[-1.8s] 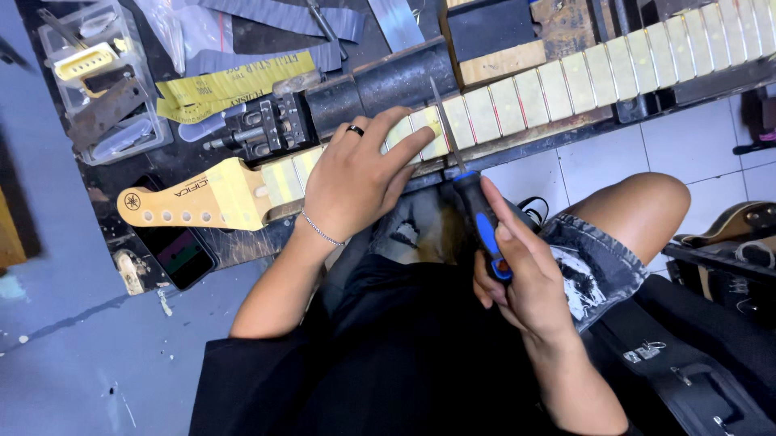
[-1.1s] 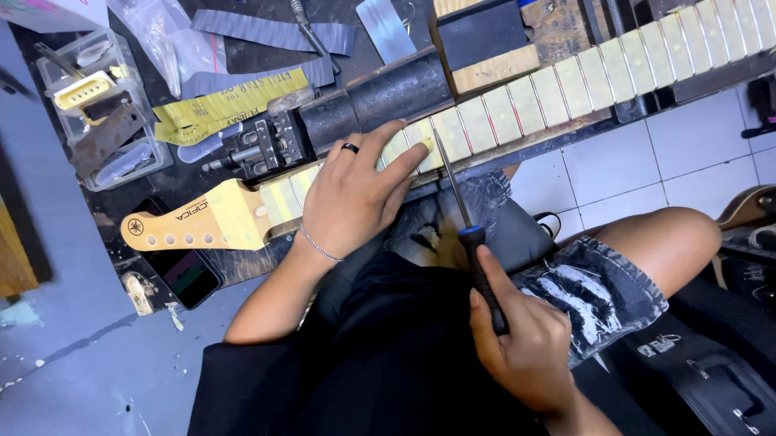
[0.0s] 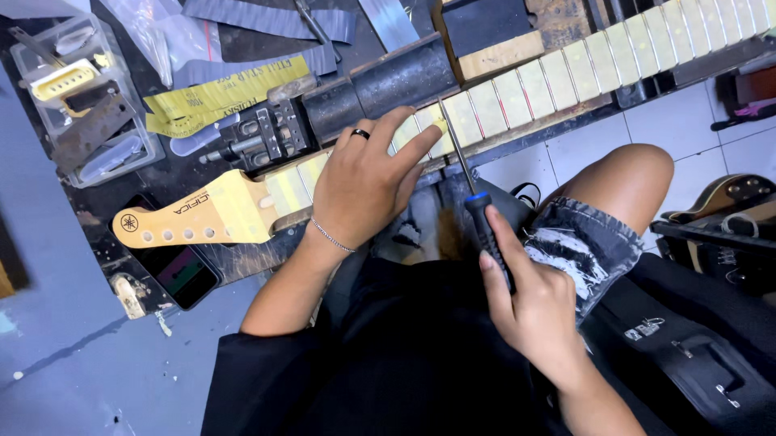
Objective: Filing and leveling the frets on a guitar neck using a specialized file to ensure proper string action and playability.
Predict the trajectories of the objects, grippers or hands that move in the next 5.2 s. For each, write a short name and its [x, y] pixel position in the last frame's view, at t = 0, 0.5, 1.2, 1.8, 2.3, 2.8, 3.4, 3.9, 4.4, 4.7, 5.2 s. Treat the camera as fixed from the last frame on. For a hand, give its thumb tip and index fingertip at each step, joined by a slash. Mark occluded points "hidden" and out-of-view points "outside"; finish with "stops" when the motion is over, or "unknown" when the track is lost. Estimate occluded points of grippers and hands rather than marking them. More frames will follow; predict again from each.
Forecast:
fret file with black and blue handle: [477, 200] [471, 190] [570, 254] [479, 211] [495, 212] [507, 209] [473, 229] [451, 198] [452, 193] [449, 193] [461, 222]
left hand: [419, 160]/[431, 135] [419, 155]/[433, 133] [415, 168]/[423, 115] [445, 165]/[410, 93] [428, 175]/[403, 97] [427, 172]/[400, 102] [417, 173]/[406, 144] [411, 170]/[409, 155] [413, 166]/[409, 153] [413, 169]/[410, 152] [406, 163]/[406, 148]
right hand: [490, 264]/[497, 219] [488, 258]/[493, 208] [524, 285]/[575, 232] [486, 248]/[489, 215] [498, 243]/[505, 215] [512, 242]/[518, 216] [504, 286]/[501, 233] [468, 266]/[464, 216] [472, 261]/[467, 208] [472, 265]/[465, 213] [474, 284]/[470, 229]

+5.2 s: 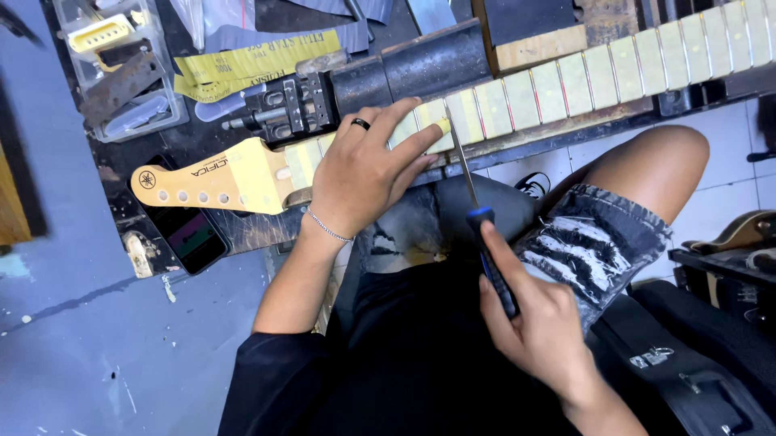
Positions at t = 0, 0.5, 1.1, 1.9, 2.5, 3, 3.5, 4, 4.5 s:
fret file with black and blue handle: [479, 213] [478, 211] [485, 229] [483, 223] [474, 215] [465, 186] [470, 203] [469, 196] [478, 228]
right hand: [485, 279]/[489, 221] [484, 285]/[490, 227] [505, 291]/[508, 233] [489, 290]/[493, 230] [476, 276]/[483, 233] [466, 261]/[474, 217] [472, 266]/[483, 220] [475, 266]/[483, 221] [480, 284]/[490, 235]

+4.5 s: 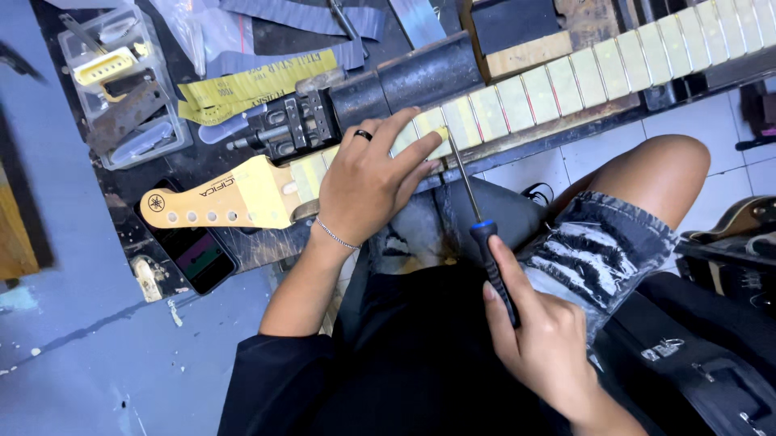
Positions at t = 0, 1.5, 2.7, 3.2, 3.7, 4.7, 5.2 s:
fret file with black and blue handle: [483, 226] [470, 198] [503, 225] [493, 207] [485, 197] [492, 241] [511, 241]
left hand: [435, 153]/[433, 134] [433, 155]/[431, 140] [434, 157]/[432, 147] [437, 155]/[438, 147] [436, 152]/[440, 142] [400, 176]/[368, 117] [412, 170]/[401, 132]
right hand: [489, 282]/[495, 232] [478, 260]/[485, 215] [541, 279]/[526, 229] [526, 265]/[515, 214] [509, 258]/[506, 205] [507, 291]/[507, 250] [534, 298]/[530, 248]

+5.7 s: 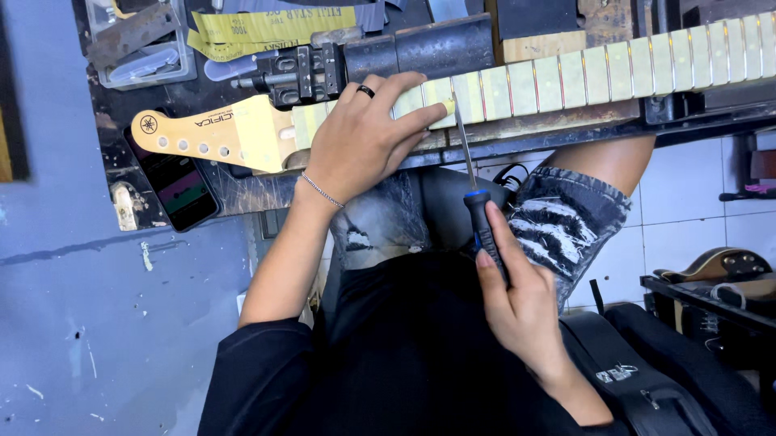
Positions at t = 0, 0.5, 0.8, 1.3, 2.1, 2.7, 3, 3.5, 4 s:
fret file with black and blue handle: [475, 196] [471, 184] [480, 189] [490, 196] [497, 227] stops
left hand: [426, 122]/[437, 106] [423, 121]/[437, 106] [424, 122]/[438, 107] [422, 125]/[433, 108] [431, 130]/[428, 86] [433, 133]/[421, 79] [431, 135]/[421, 76] [423, 137]/[408, 60] [361, 149]/[329, 81]
right hand: [483, 251]/[491, 203] [474, 248]/[483, 196] [502, 248]/[500, 198] [516, 251]/[512, 202] [514, 287]/[517, 241] [505, 278]/[507, 242] [505, 272]/[507, 235] [499, 263]/[507, 229] [497, 261]/[504, 227]

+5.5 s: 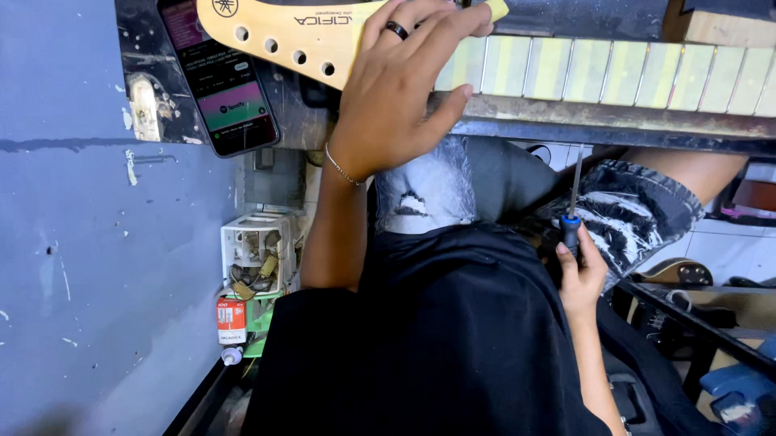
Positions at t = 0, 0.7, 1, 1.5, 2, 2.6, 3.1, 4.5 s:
fret file with black and blue handle: [570, 220] [571, 220] [571, 221] [570, 217] [569, 215] [561, 216] [571, 222] [579, 203]
left hand: [469, 79]/[487, 22] [482, 103]/[469, 4] [487, 98]/[481, 21] [499, 100]/[475, 26] [482, 97]/[474, 30] [505, 105]/[500, 8] [558, 109]/outside [565, 83]/[598, 77]
right hand: [561, 246]/[575, 222] [562, 245]/[578, 224] [561, 245]/[572, 226] [560, 241]/[564, 223] [560, 240]/[563, 221] [557, 241]/[566, 219] [567, 246]/[565, 222] [565, 266]/[597, 206]

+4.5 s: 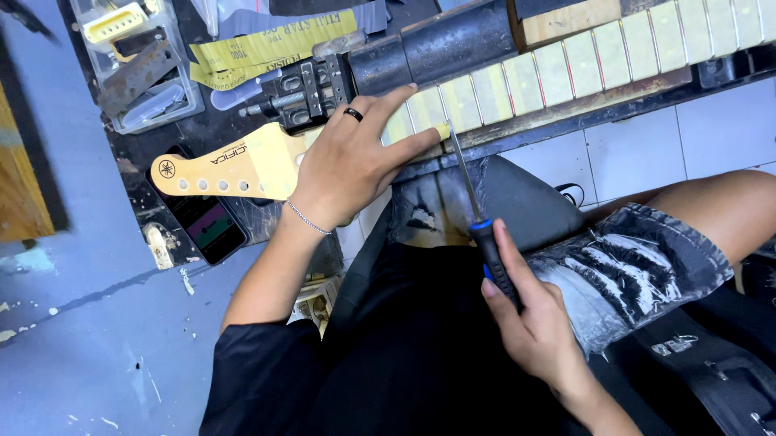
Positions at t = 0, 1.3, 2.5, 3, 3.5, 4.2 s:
fret file with black and blue handle: [480, 226] [479, 218] [480, 212] [482, 206] [465, 154] [476, 210]
left hand: [412, 141]/[430, 130] [416, 140]/[424, 121] stops
right hand: [486, 288]/[498, 224] [488, 272]/[493, 206] [494, 270]/[499, 202] [503, 251]/[499, 190] [482, 214]/[484, 153] [494, 260]/[497, 195]

